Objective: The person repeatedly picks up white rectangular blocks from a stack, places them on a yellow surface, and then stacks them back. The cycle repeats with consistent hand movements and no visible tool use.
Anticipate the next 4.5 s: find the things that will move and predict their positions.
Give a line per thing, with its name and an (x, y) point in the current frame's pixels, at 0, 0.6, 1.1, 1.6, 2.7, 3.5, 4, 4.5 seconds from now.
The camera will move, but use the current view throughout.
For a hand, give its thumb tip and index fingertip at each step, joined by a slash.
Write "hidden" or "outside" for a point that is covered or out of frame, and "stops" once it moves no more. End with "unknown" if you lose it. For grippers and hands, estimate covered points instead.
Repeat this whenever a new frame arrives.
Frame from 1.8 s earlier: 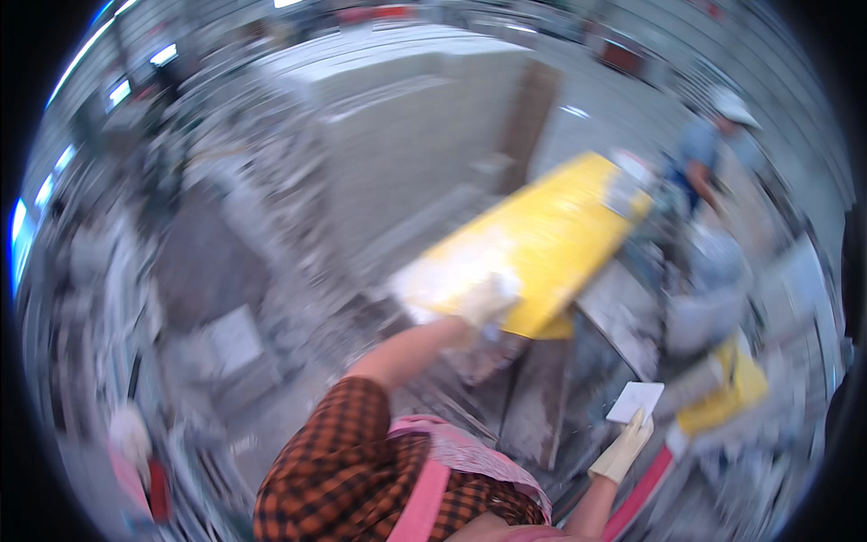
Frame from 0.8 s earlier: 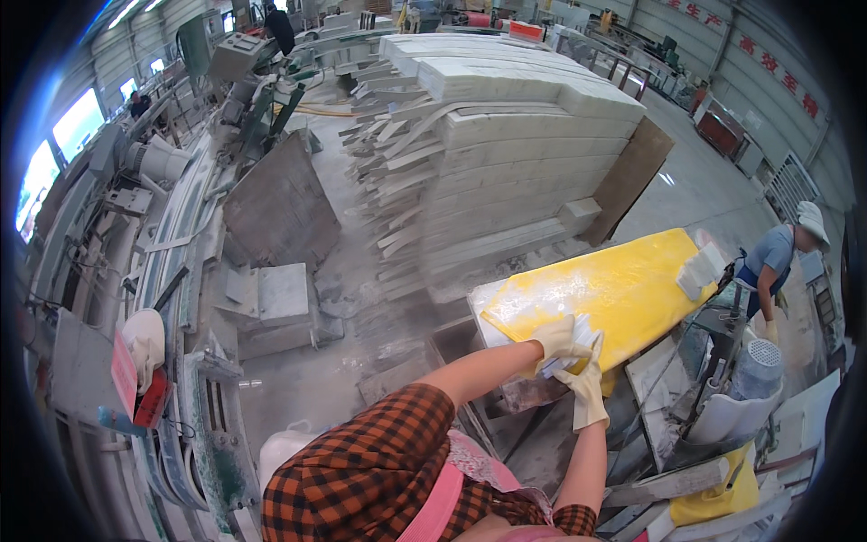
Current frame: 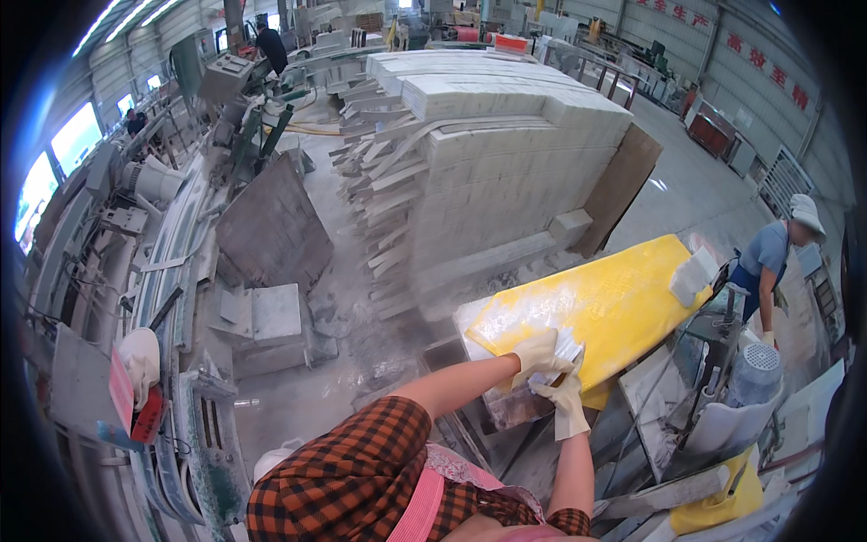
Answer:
left hand: (570, 370)/(551, 342) (563, 371)/(550, 342) (548, 366)/(544, 345) (557, 366)/(544, 341) stops
right hand: (533, 383)/(585, 347) (526, 380)/(572, 346) (625, 490)/(644, 484) outside outside outside outside outside

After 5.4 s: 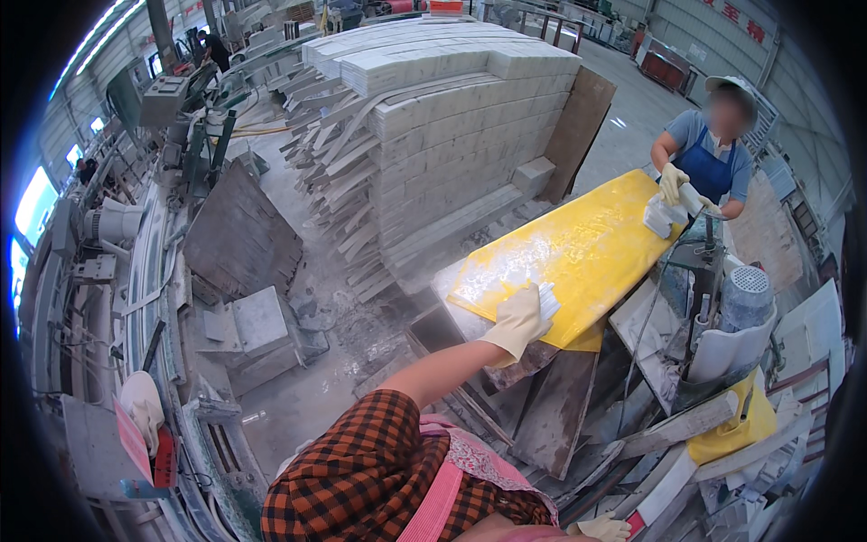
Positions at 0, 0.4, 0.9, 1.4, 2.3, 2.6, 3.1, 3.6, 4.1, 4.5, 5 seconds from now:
stack of white marble tiles: (538, 304) (539, 304) (539, 305) (540, 305) (518, 306) (514, 302) (497, 291) (495, 292) (506, 293) (516, 298) (517, 299)
white marble tile: hidden hidden hidden hidden (640, 522) (640, 522) (640, 522) (623, 535) outside outside outside
white marble tile: hidden hidden hidden hidden (680, 468) (680, 468) (678, 464) (681, 466) (654, 498) (648, 511) (648, 511)
left hand: (546, 320)/(533, 296) (547, 320)/(532, 295) (548, 322)/(532, 294) (547, 321)/(533, 295) (533, 306)/(516, 272) (530, 303)/(512, 266) (512, 292)/(496, 254) (509, 292)/(491, 253) (521, 290)/(505, 255) (535, 297)/(518, 272) (535, 298)/(520, 274)

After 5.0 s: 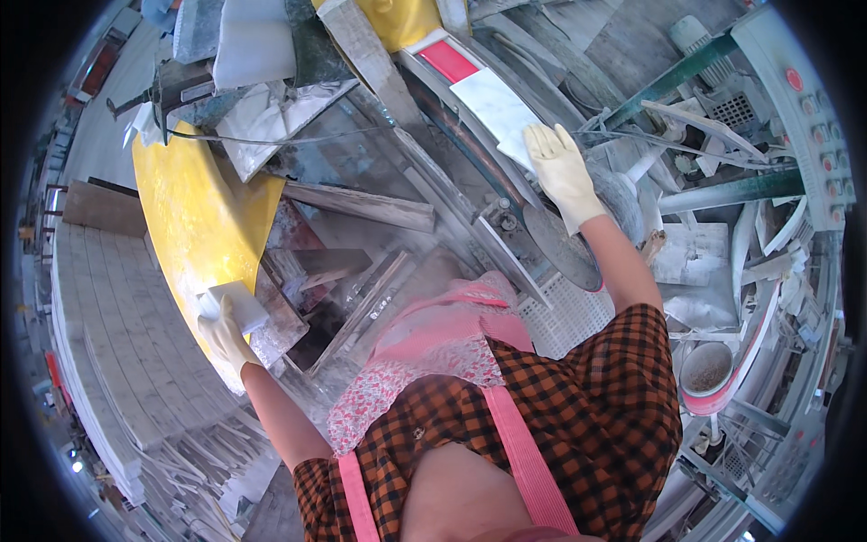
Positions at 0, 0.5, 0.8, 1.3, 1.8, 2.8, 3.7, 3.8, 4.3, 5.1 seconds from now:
white marble tile: (526, 149) (522, 130) (341, 169) (250, 292) hidden hidden hidden hidden hidden hidden
white marble tile: (481, 93) (481, 93) (481, 93) (481, 93) (491, 105) (244, 291) hidden hidden hidden hidden
white marble tile: hidden hidden hidden hidden hidden hidden (433, 52) (431, 52) (488, 101) (488, 79)
left hand: (224, 295)/(211, 309) (234, 294)/(211, 312) (233, 284)/(218, 301) (236, 287)/(215, 294) (235, 295)/(201, 316) (239, 282)/(209, 306) (238, 314)/(202, 331) (238, 315)/(202, 332) (238, 306)/(199, 326) (252, 279)/(210, 308)
right hand: (539, 159)/(530, 132) (534, 139)/(531, 109) (366, 156)/(364, 148) (247, 336)/(239, 284) (492, 125)/(481, 95) (240, 304)/(232, 270) (422, 62)/(446, 41) (421, 63)/(444, 41) (482, 117)/(496, 85) (477, 96)/(488, 92)

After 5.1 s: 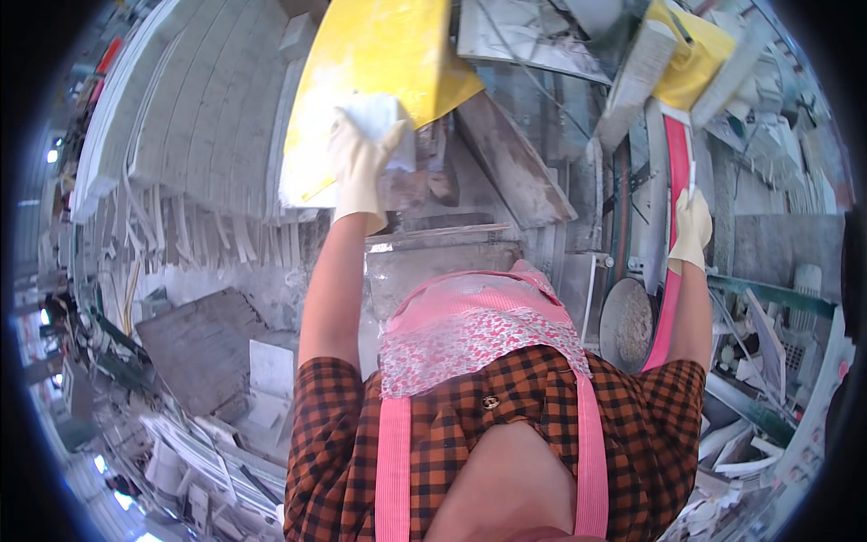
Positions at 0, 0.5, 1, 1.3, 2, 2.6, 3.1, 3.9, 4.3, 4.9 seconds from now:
white marble tile: (692, 180) (435, 126) hidden hidden hidden hidden hidden hidden hidden hidden
left hand: (402, 127)/(333, 113) (412, 122)/(341, 106) (362, 152)/(346, 142) (347, 154)/(342, 146) (352, 162)/(338, 165) (336, 158)/(342, 142) (333, 153)/(335, 150) (408, 149)/(334, 112) (410, 141)/(351, 116) (386, 151)/(337, 123)
right hand: (677, 183)/(681, 186) (427, 133)/(433, 129) (418, 136)/(420, 115) (392, 66)/(376, 80) (388, 89)/(354, 104) (383, 85)/(360, 95) (378, 96)/(359, 107) (368, 99)/(355, 105) (384, 90)/(369, 99) (425, 114)/(427, 117)

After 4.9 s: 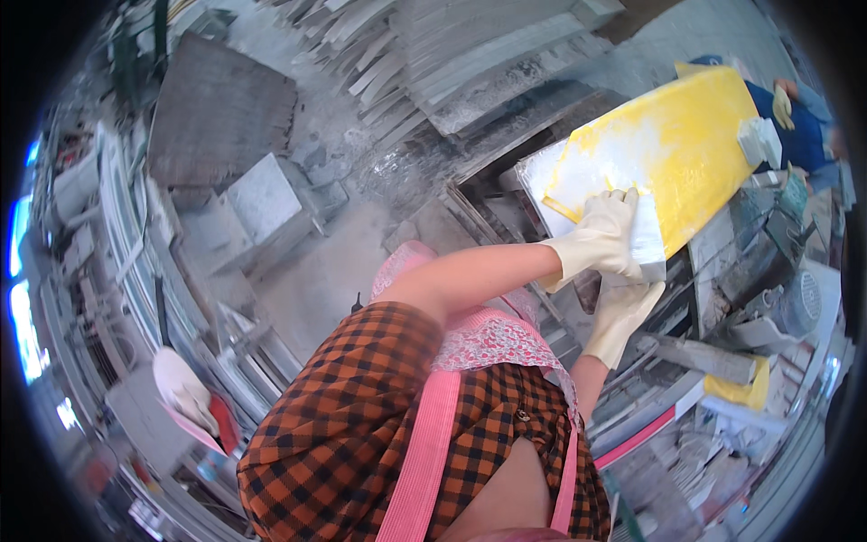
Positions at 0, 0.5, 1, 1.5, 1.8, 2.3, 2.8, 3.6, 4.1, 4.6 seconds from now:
stack of white marble tiles: (634, 237) (628, 234) (506, 35) (421, 9) outside (560, 15) (582, 18) (584, 13) (588, 9) (581, 8)
left hand: (634, 276)/(625, 190) (615, 273)/(631, 207) (494, 97)/(503, 46) (399, 50)/(405, 3) (452, 54)/(456, 13) (552, 37)/(539, 2) (555, 19)/(584, 19) (557, 18)/(585, 14) (565, 24)/(589, 14) (496, 63)/(490, 60)
right hand: (661, 277)/(646, 256) (632, 289)/(634, 272) (540, 114)/(523, 101) (433, 48)/(426, 59) (485, 45)/(486, 68) (555, 52)/(544, 61) (551, 74)/(541, 77) (543, 72)/(530, 82) (589, 44)/(588, 48) (582, 28)/(588, 28)

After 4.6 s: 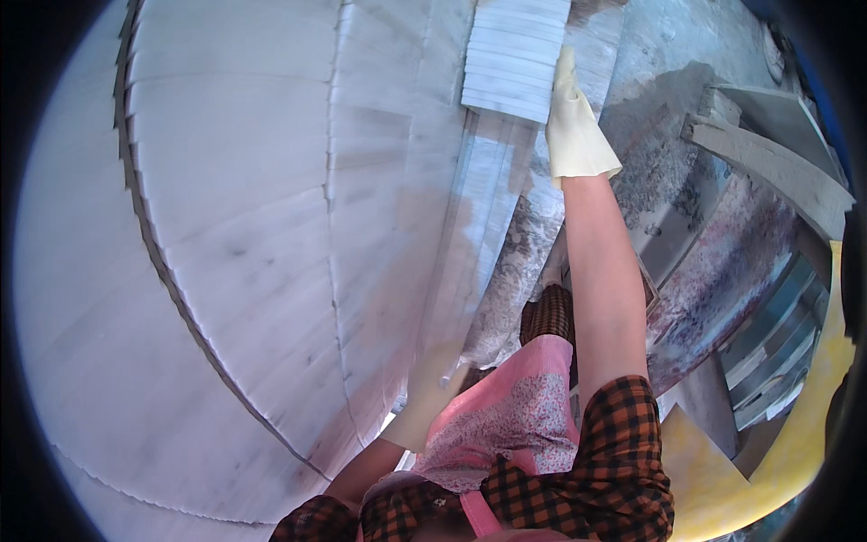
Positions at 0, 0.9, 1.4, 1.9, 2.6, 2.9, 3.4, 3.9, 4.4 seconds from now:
left hand: (466, 367)/(459, 344) (432, 357)/(430, 344) (443, 370)/(443, 358) (427, 387)/(427, 373) (411, 402)/(410, 382) (404, 450)/(403, 425) (403, 488)/(407, 468) outside/(493, 533) outside
right hand: (552, 78)/(561, 49) (539, 49)/(564, 39) (548, 65)/(563, 45) (532, 94)/(555, 80) (537, 136)/(566, 123) (513, 427)/(528, 392) (578, 531)/(606, 536) outside outside

